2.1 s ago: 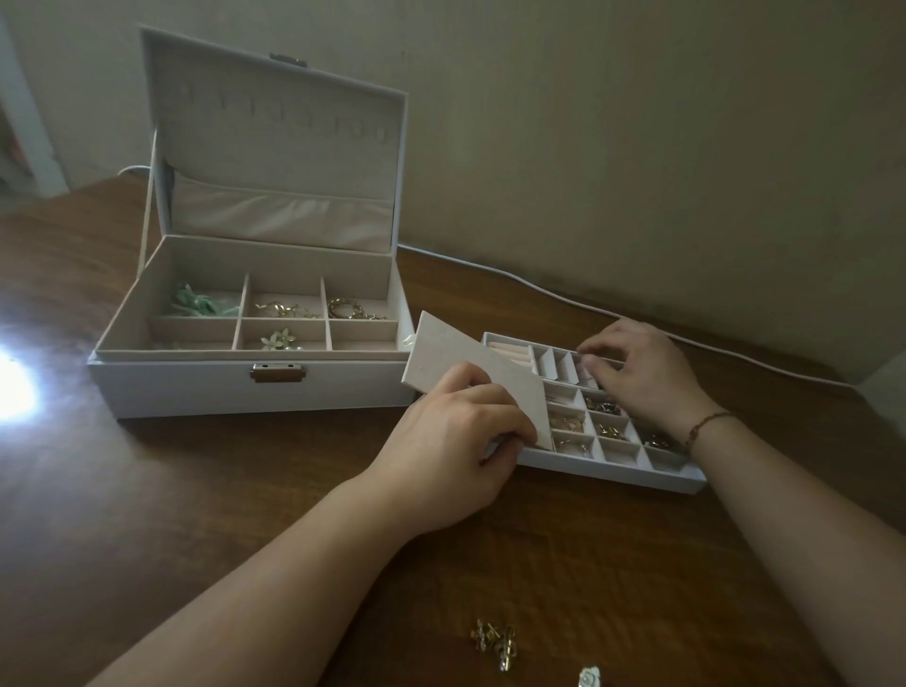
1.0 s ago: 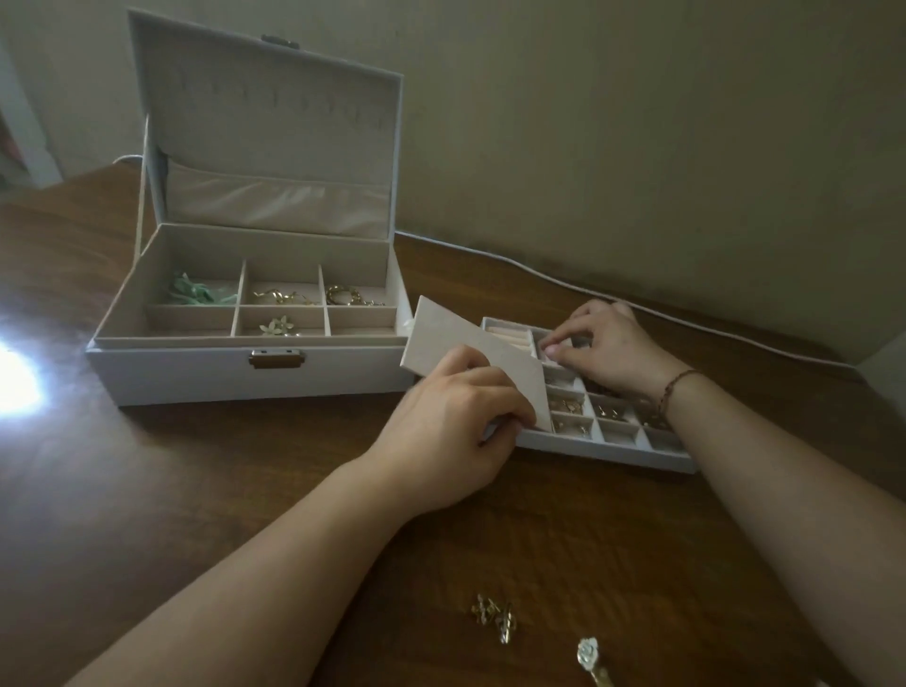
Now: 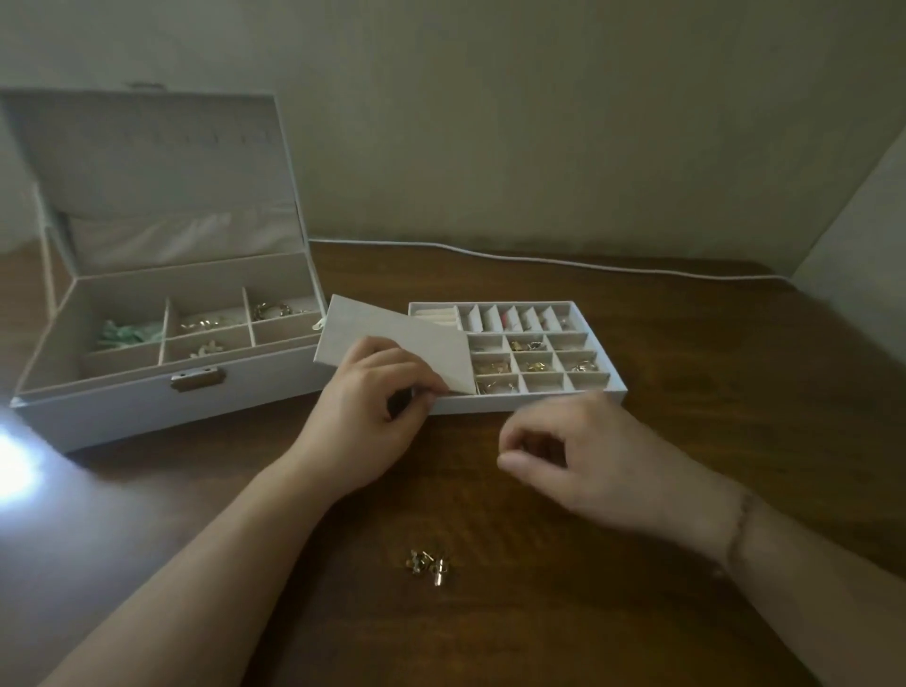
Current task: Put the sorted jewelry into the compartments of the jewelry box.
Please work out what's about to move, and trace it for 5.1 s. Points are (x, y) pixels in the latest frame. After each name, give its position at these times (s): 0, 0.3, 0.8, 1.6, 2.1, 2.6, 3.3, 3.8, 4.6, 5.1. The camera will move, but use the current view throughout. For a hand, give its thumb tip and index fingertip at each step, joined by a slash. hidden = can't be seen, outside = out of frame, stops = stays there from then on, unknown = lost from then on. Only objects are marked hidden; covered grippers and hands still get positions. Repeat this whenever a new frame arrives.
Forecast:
flat beige tray cover with pull tab: (396, 341) (394, 340) (397, 340) (399, 341) (397, 340) (397, 339) (395, 340) (401, 334) (554, 358) (550, 360)
left hand: (429, 394)/(447, 387) (429, 395)/(448, 388) (432, 394)/(451, 387) (427, 398)/(446, 391) (428, 397)/(446, 392) (433, 396)/(450, 388) (432, 393)/(449, 385) (445, 390)/(454, 385) (489, 402)/(488, 394) (541, 375)/(526, 335)
right hand: (493, 456)/(488, 451) (459, 293)/(464, 303) (590, 353)/(577, 349) (687, 547)/(761, 604) (570, 358)/(617, 409) (521, 302)/(548, 358) (423, 578)/(399, 570) (597, 349)/(596, 343) (677, 305)/(664, 296) (595, 363)/(583, 332)

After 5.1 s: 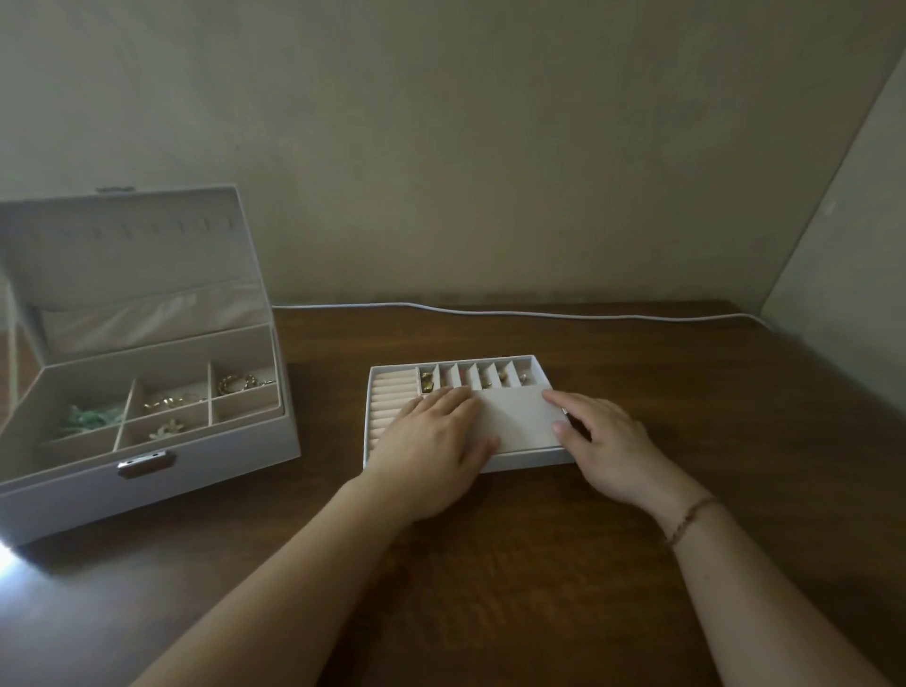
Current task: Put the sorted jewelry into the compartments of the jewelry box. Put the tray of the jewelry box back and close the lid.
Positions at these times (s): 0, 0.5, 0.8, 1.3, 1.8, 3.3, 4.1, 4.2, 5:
white jewelry box with hinged lid: (142, 388) (142, 388) (142, 388) (142, 388) (142, 388) (142, 388) (145, 382) (138, 416) (136, 411)
white compartment tray: (467, 415) (467, 415) (467, 415) (470, 413) (362, 353) (73, 406) (32, 406) (32, 406) hidden
flat beige tray cover with pull tab: (503, 419) (500, 419) (167, 407) (167, 407) (167, 407) (167, 407) (167, 407) (167, 407) hidden
left hand: (494, 435)/(483, 392) (527, 437)/(501, 390) (462, 480)/(468, 403) (425, 455)/(367, 380) (289, 407)/(216, 344) (21, 458)/outside outside outside (69, 496)/(10, 468)
right hand: (550, 419)/(539, 387) (549, 420)/(542, 384) (523, 468)/(559, 386) (529, 450)/(550, 394) (441, 395)/(460, 342) (256, 396)/(255, 355) (273, 247)/(268, 273) (285, 269)/(281, 288) (218, 431)/(260, 360)

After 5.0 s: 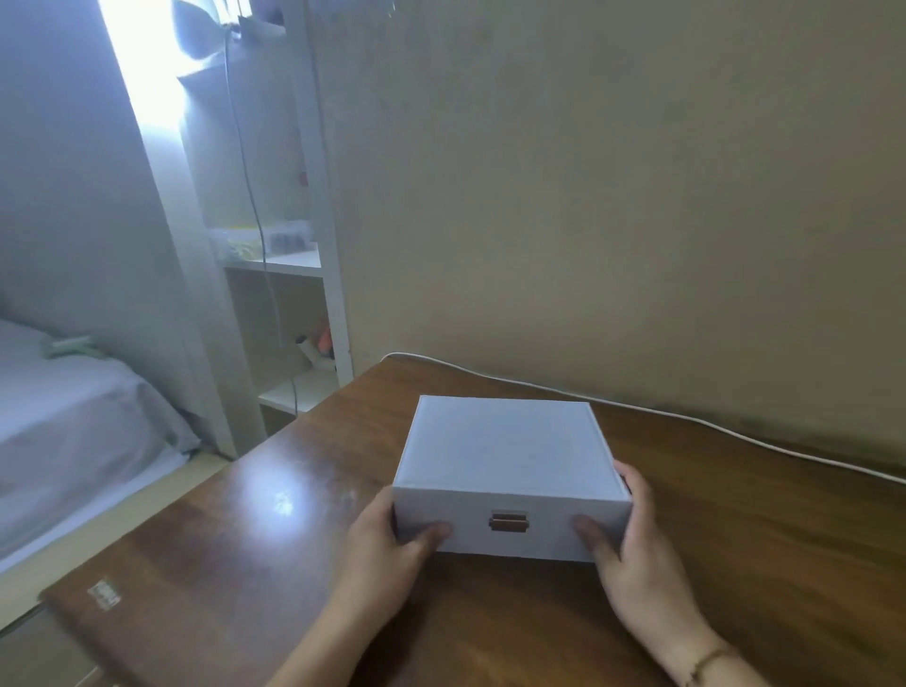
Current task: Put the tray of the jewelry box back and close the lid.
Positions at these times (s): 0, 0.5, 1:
white jewelry box with hinged lid: (510, 476) (446, 415) (419, 368)
left hand: (448, 527)/(426, 491) (380, 438)/(367, 428) (364, 386)/(346, 393)
right hand: (572, 518)/(608, 460) (496, 464)/(503, 408) (447, 399)/(459, 361)

